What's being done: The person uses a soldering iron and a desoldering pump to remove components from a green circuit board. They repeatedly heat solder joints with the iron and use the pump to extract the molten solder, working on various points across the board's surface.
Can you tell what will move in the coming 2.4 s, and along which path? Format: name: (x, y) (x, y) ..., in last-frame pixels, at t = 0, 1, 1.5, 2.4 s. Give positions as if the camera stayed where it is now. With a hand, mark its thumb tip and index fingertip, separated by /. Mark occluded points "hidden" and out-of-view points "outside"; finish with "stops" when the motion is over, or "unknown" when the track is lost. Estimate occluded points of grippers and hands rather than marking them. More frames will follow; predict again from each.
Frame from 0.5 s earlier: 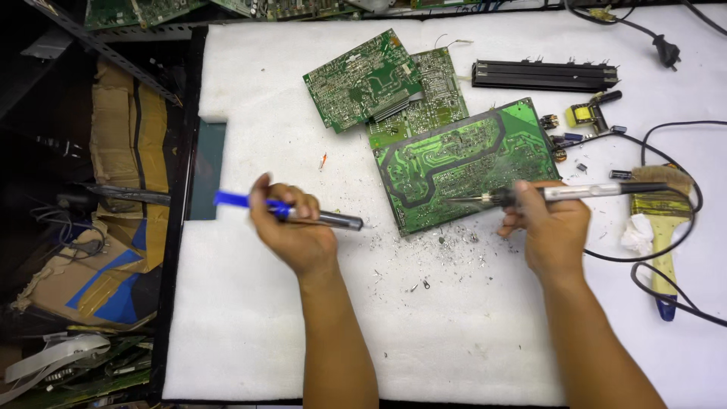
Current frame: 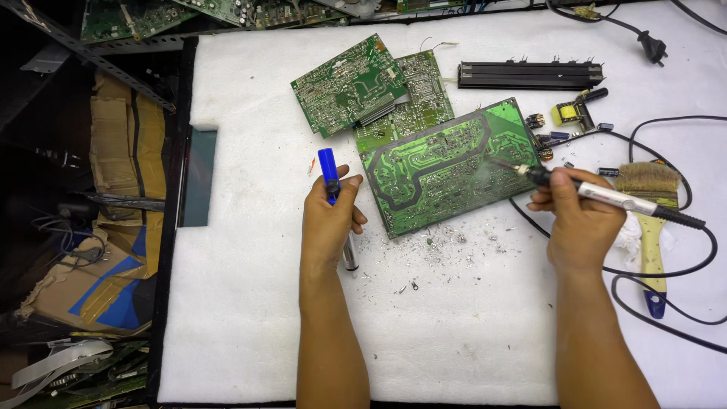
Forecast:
blue and silver desoldering pump: (338, 210) (350, 200) stops
soldering iron with white and black handle: (585, 190) (615, 182) (572, 196) (448, 204)
large green circuit board with black outline marking: (451, 167) (470, 157) (466, 153) (468, 146)
left hand: (356, 179)/(351, 171) (365, 172)/(360, 154) (363, 167)/(362, 157) (349, 165)/(371, 144)
right hand: (559, 172)/(561, 173) (608, 171)/(604, 166) (539, 188)/(551, 172) (430, 201)/(421, 195)

